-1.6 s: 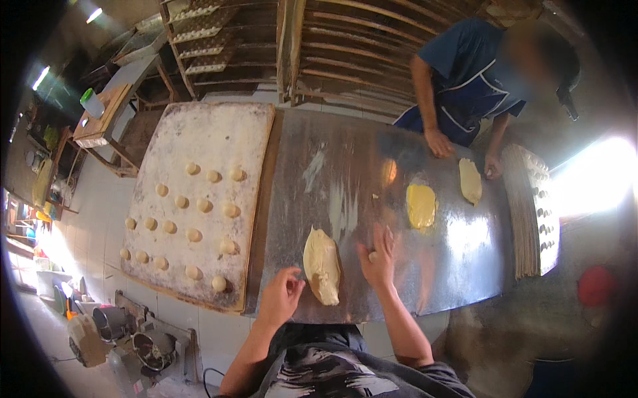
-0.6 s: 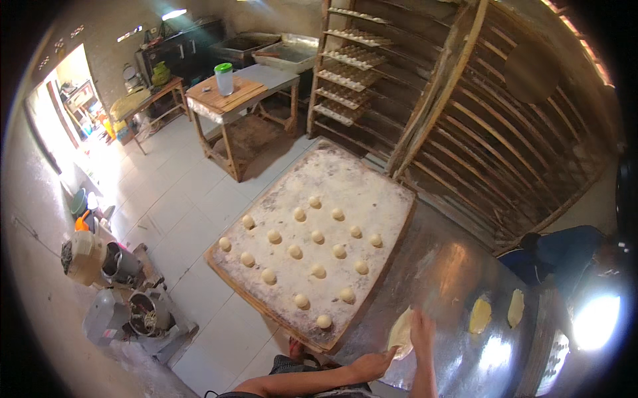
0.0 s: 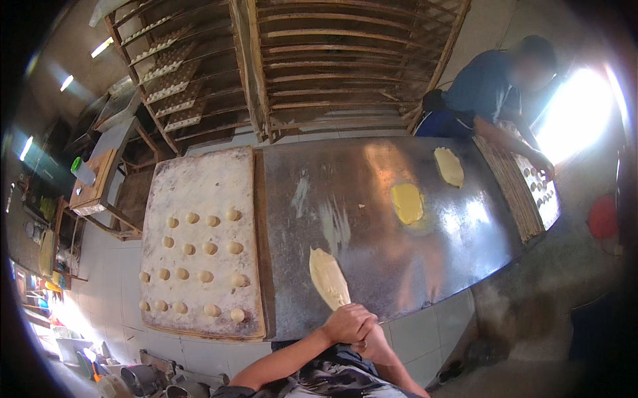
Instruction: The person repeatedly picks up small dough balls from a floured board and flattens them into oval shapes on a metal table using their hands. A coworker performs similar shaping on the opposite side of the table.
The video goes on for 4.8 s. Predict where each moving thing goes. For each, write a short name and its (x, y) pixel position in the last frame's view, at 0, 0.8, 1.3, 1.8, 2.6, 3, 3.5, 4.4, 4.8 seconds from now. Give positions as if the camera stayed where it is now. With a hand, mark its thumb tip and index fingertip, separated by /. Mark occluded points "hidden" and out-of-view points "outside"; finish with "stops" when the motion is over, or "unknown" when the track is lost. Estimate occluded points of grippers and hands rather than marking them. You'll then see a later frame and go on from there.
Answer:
left hand: (370, 322)/(372, 318) (366, 293)/(365, 288) (358, 280)/(354, 282) (326, 284)/(326, 283) outside (351, 283)/(342, 282) (323, 269)/(317, 270) (324, 296)/(326, 290) (325, 296)/(326, 290)
right hand: (354, 322)/(351, 330) (381, 300)/(379, 290) (369, 289)/(367, 298) (374, 286)/(376, 264) (368, 267)/(370, 249) (379, 266)/(377, 270) (374, 283)/(382, 273) (357, 267)/(360, 246) (373, 250)/(378, 232)

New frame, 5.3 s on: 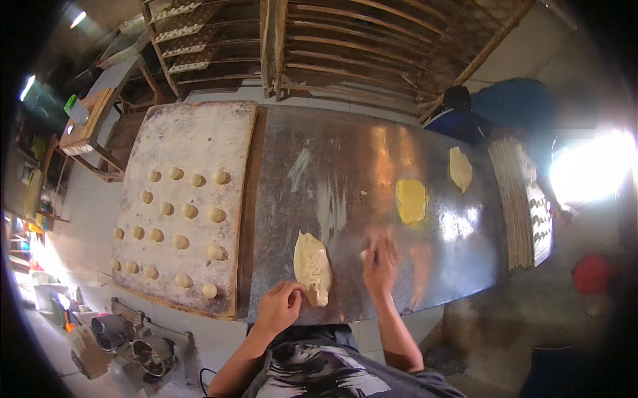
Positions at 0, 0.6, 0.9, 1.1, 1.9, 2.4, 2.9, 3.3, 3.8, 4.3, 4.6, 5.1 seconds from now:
large lump of pale dough: (312, 268) (318, 262) (317, 245) (319, 261) (314, 267) stops
small dough ball: (365, 256) (123, 143) (125, 196) stops
small dough ball: hidden hidden hidden hidden hidden hidden hidden hidden hidden (369, 257) (370, 251) (140, 159)
left hand: (300, 293)/(300, 288) (341, 289)/(337, 269) (334, 283)/(329, 266) (341, 282)/(337, 267) (357, 298)/(351, 297) (345, 299)/(345, 291) (300, 278)/(302, 276) (297, 276)/(301, 276) (281, 279)/(286, 279) (296, 276)/(299, 274) (335, 295)/(322, 278) (347, 286)/(343, 264)
right hand: (372, 252)/(386, 235) (137, 146)/(133, 129) (155, 201)/(156, 180) (314, 230)/(315, 226) (364, 308)/(364, 315) (363, 268)/(367, 251) (360, 260)/(371, 238) (344, 260)/(353, 241) (366, 250)/(374, 231) (379, 248)/(388, 233) (360, 247)/(366, 234) (131, 163)/(133, 139)

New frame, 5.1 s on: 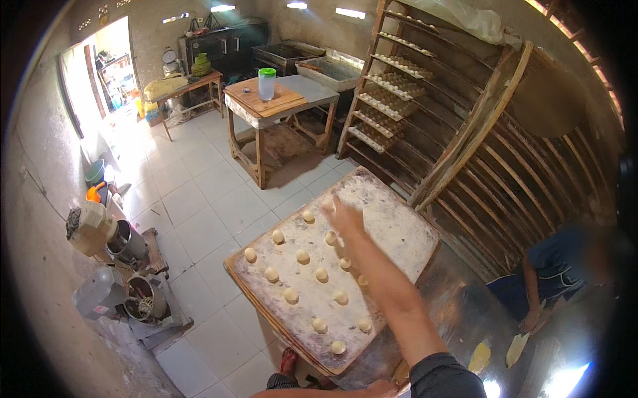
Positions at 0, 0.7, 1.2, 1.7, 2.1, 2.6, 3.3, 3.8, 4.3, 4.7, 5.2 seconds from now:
small dough ball: (328, 203) (315, 207) stops
small dough ball: hidden hidden hidden hidden (422, 390) hidden hidden (427, 375) (407, 254) (395, 249) (395, 249)
left hand: (398, 389)/(403, 373) outside outside/(394, 397) (411, 391)/(414, 387) (405, 385)/(405, 381) (403, 385)/(402, 382) (393, 382)/(393, 380) (388, 381)/(384, 373) (385, 392)/(391, 379) outside/(394, 385) outside
right hand: (321, 200)/(333, 183) (383, 383)/(372, 381) outside (411, 379)/(423, 368) (421, 377)/(433, 367) (410, 367)/(423, 354) (417, 369)/(428, 359) (429, 374)/(437, 369) (416, 257)/(424, 246) (402, 383)/(387, 387) outside

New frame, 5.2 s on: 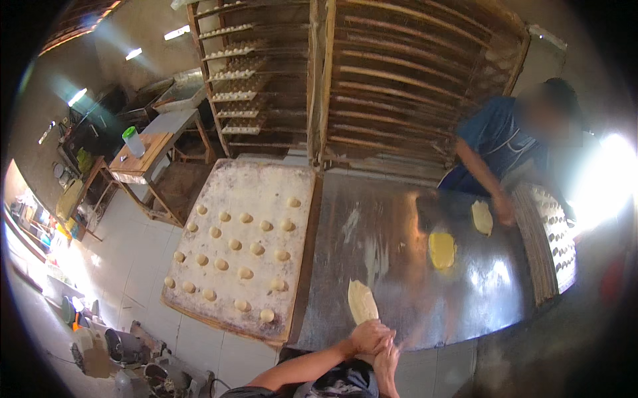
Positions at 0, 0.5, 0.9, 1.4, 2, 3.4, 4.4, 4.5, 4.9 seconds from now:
left hand: (390, 343)/(389, 341) (388, 334)/(391, 328) (382, 326)/(387, 322) (397, 306)/(394, 301) (370, 316)/(364, 313) (341, 305)/(342, 305) (365, 341)/(361, 325) (365, 337)/(360, 321) (380, 364)/(391, 349)
right hand: (388, 339)/(379, 345) (388, 303)/(402, 287) (391, 306)/(398, 288) (402, 293)/(397, 300) (401, 317)/(407, 299) (397, 294)/(400, 280) (342, 226)/(354, 209) (382, 279)/(385, 274) (369, 330)/(357, 335)

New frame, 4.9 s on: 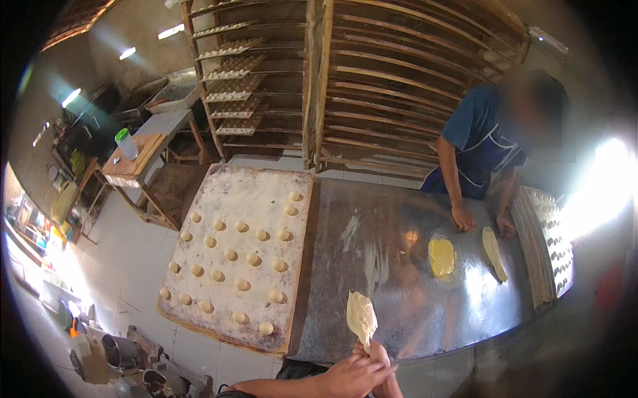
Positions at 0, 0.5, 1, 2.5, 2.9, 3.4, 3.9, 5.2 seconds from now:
left hand: (381, 373)/(392, 358) (386, 341)/(380, 340) (380, 334)/(382, 327) (361, 319)/(360, 312) (382, 326)/(373, 330) (345, 320)/(348, 319) (345, 318)/(349, 317) (323, 335)/(326, 334)
right hand: (369, 338)/(358, 343) (387, 355)/(394, 364) (383, 331)/(388, 312) (384, 316)/(388, 310) (398, 352)/(400, 351) (407, 305)/(415, 283) (379, 319)/(387, 301) (406, 291)/(412, 276)

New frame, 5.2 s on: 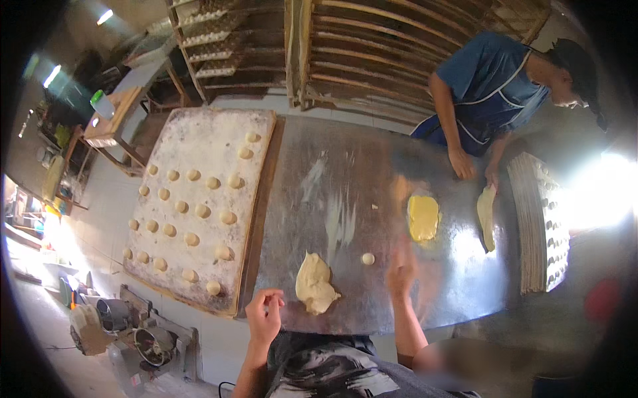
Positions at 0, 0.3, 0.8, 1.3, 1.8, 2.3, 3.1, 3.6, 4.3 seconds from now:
small dough ball: (252, 137) (252, 137) (252, 137) (254, 138) (257, 140) (259, 141) (259, 138) (266, 136) (253, 135)
small dough ball: (368, 259) (357, 232) (241, 124) (253, 120) (260, 116) stops
left hand: (275, 295)/(278, 293) (340, 304)/(325, 285) (328, 306)/(324, 293) (266, 132)/(262, 125) (268, 125)/(266, 116) (261, 156)/(249, 140) (268, 141)/(260, 126) (270, 142)/(264, 131) (252, 135)/(255, 124)
right hand: (375, 250)/(384, 233) (349, 234)/(355, 221) (278, 150)/(285, 132) (341, 281)/(343, 273) (374, 296)/(375, 290) (369, 282)/(366, 287) (352, 295)/(350, 294) (361, 318)/(360, 311) (381, 318)/(381, 309)

